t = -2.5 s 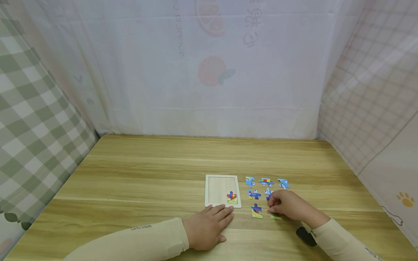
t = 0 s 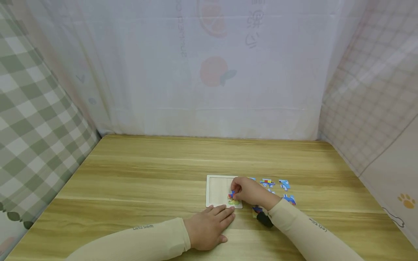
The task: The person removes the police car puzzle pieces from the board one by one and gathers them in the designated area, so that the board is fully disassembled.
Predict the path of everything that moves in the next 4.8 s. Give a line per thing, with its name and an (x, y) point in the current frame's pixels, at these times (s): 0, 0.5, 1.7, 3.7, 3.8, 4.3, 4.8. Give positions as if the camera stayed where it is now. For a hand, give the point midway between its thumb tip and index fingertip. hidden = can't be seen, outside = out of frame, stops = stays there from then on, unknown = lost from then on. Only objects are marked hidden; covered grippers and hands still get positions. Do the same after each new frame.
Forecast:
purple, red and yellow corner jigsaw piece: (233, 198) (238, 193) (287, 198) (297, 214) stops
right hand: (238, 197) (242, 191) (292, 197) (298, 211) stops

